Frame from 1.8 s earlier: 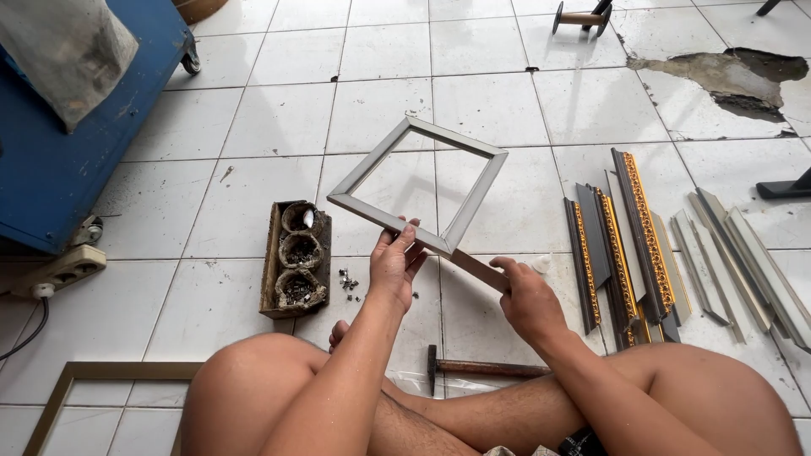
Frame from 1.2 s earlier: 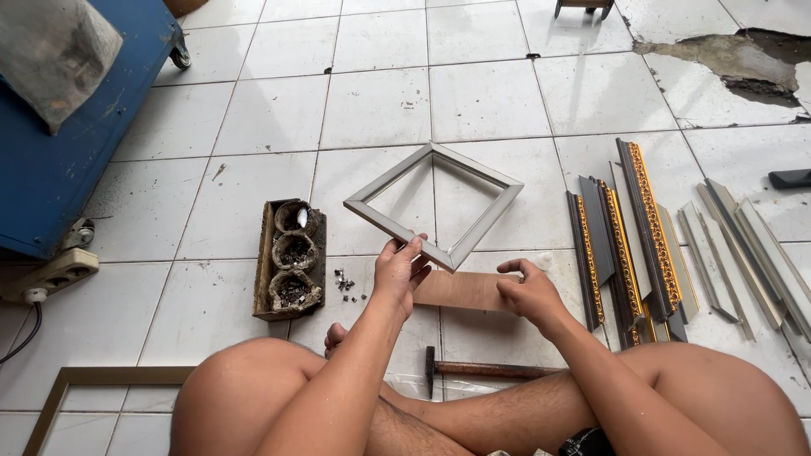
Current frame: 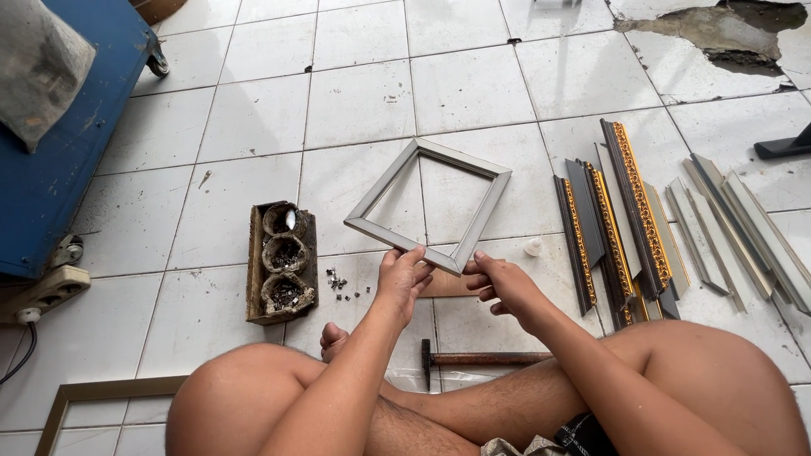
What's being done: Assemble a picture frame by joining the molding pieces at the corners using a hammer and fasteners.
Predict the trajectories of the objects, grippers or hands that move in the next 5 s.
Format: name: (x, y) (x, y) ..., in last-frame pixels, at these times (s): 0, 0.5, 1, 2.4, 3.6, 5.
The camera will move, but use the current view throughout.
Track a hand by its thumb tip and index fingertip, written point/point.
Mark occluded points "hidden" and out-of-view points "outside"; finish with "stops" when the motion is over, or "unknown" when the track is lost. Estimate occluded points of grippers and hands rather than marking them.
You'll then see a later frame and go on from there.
gray picture frame: (428, 205) (434, 204) (438, 200) (411, 189) (428, 191) (418, 206)
thin brown wooden board: (447, 282) (431, 279) (439, 275) (420, 263) stops
hammer with wooden handle: (479, 358) (479, 358) (479, 358) (479, 358) (479, 358) (511, 281)
left hand: (425, 246)/(407, 244) (479, 319)/(470, 283) (475, 307)/(462, 275) (293, 153)/(316, 161) (458, 314)/(454, 293) (425, 304)/(419, 273)
right hand: (478, 255)/(466, 270) (473, 263)/(468, 273) (478, 263)/(473, 268) (368, 274)/(369, 270) (467, 250)/(456, 243) (467, 283)/(479, 293)

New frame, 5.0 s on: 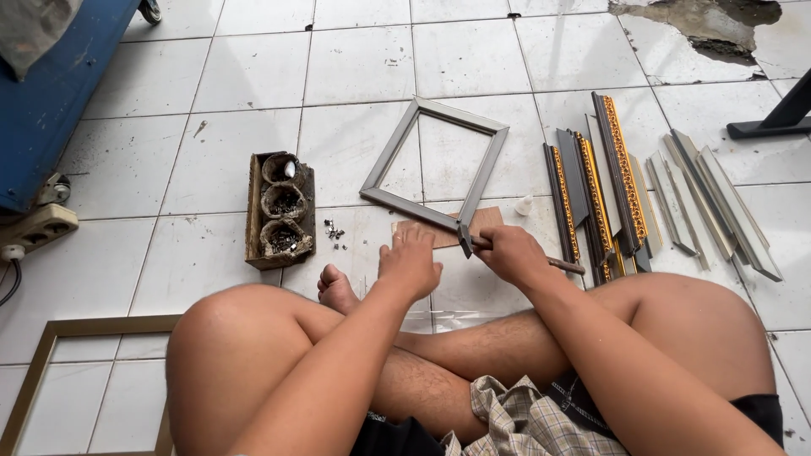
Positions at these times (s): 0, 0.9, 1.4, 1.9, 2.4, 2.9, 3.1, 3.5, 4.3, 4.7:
gray picture frame: (436, 168) (459, 157) stops
hammer with wooden handle: (513, 252) (498, 237) (497, 224) (498, 231) (498, 233) (498, 235) (495, 232) (494, 238) (498, 235) (498, 265)
left hand: (439, 264)/(431, 236) (448, 252)/(445, 209) (454, 270)/(451, 231) (455, 262)/(453, 231) (457, 264)/(456, 230) (458, 263)/(456, 231) (458, 263)/(457, 231) (459, 263)/(458, 231) (455, 264)/(460, 231) (351, 209)/(356, 210)
right hand: (478, 248)/(489, 257) (482, 228)/(491, 239) (489, 219)/(487, 203) (480, 216)/(470, 193) (481, 217)/(468, 195) (481, 219)/(468, 197) (480, 215)/(466, 195) (481, 223)/(470, 209) (486, 229)/(491, 226) (466, 266)/(473, 265)

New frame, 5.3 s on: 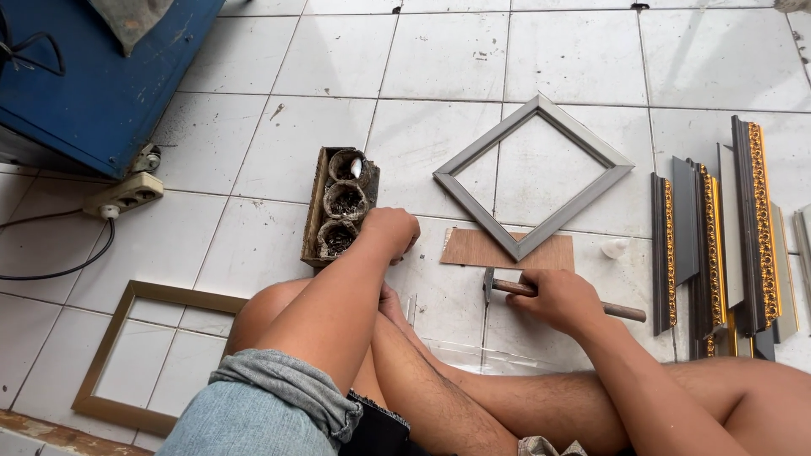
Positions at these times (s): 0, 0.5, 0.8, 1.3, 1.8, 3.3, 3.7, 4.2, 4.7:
hammer with wooden handle: (558, 298) (549, 293) (564, 292) (565, 248) (564, 248) (567, 243) (573, 241) (563, 254) (570, 242)
left hand: (395, 253)/(403, 252) (437, 228)/(439, 227) (508, 230)/(511, 228) (504, 239)/(509, 236) (505, 240)/(511, 231) (498, 275)/(516, 251) stops
right hand: (517, 302)/(524, 300) (511, 296)/(517, 294) (526, 295)/(535, 295) (554, 254)/(557, 265) (549, 249)/(553, 260) (554, 232)/(553, 227) (561, 226)/(559, 229) (551, 242)/(553, 252) (553, 224)/(558, 235)

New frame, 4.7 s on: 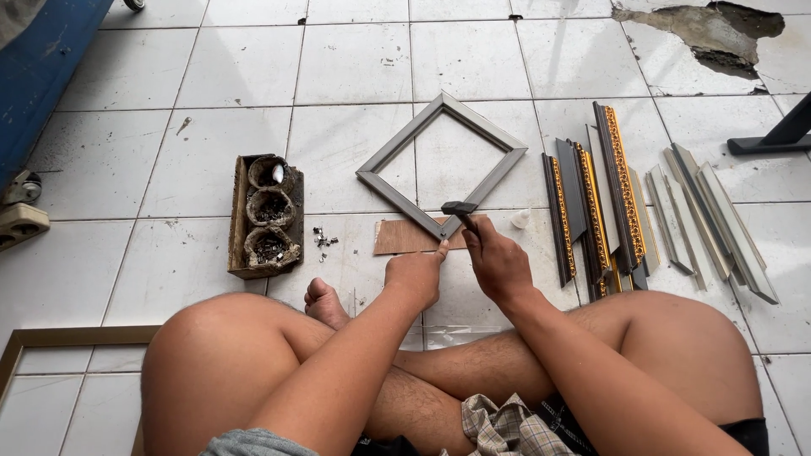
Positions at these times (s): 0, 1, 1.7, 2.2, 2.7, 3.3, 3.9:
gray picture frame: (441, 166) (441, 166) (441, 166) (439, 163) (436, 160) (448, 148) (453, 134)
hammer with wooden handle: (485, 242) (479, 258) (479, 250) (500, 256) (463, 279) stops
left hand: (428, 281)/(443, 251) (430, 286)/(442, 259) (428, 283)/(443, 252) (402, 223)/(409, 212) (436, 242)/(433, 229) (459, 206)/(442, 193) (414, 217)/(405, 216)
right hand: (468, 228)/(475, 237) (465, 248)/(476, 257) (467, 241)/(477, 252) (473, 257)/(476, 256) (456, 233)/(455, 232) (459, 196)/(455, 205) (487, 193)/(468, 195)

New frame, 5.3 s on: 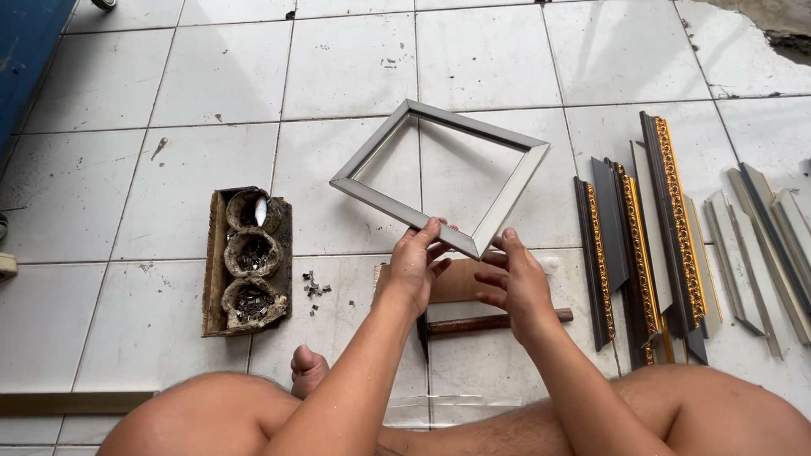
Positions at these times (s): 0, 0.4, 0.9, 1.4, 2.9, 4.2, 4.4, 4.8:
left hand: (437, 219)/(444, 222) (421, 233)/(410, 234) (409, 241)/(400, 236) (396, 306)/(392, 296) (330, 182)/(344, 182) (504, 320)/(483, 301) (495, 325)/(480, 299) (492, 321)/(477, 297)
right hand: (509, 229)/(493, 243) (481, 248)/(476, 261) (492, 262)/(488, 263) (516, 293)/(514, 288) (383, 271)/(383, 268) (495, 255)/(488, 247) (488, 256)/(483, 247) (485, 255)/(478, 245)

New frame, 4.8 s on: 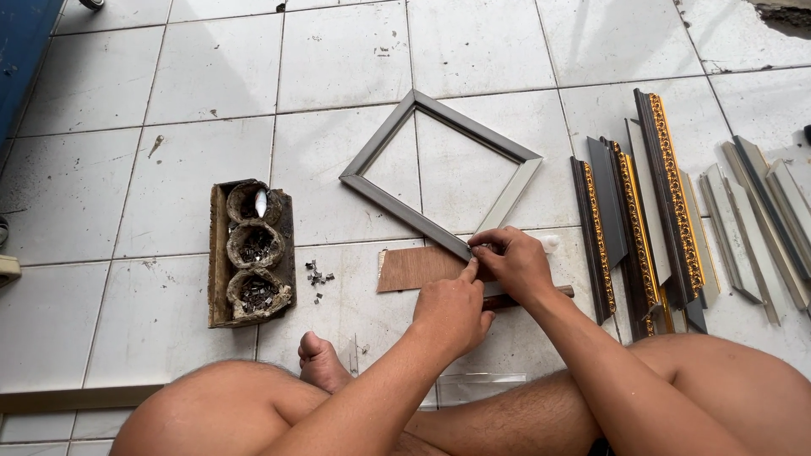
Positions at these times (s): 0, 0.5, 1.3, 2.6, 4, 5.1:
hammer with wooden handle: (499, 300) (499, 300) (486, 299) (516, 266) (510, 261) (509, 263)
left hand: (486, 316)/(471, 292) (477, 280)/(467, 287) (435, 259)/(427, 278) (470, 317)/(460, 291) (478, 332)/(457, 305) (478, 334)/(454, 309)
right hand: (477, 249)/(470, 240) (476, 251)/(471, 241) (453, 301)/(460, 281) (498, 256)/(496, 238) (494, 251)/(483, 225) (490, 253)/(484, 230)

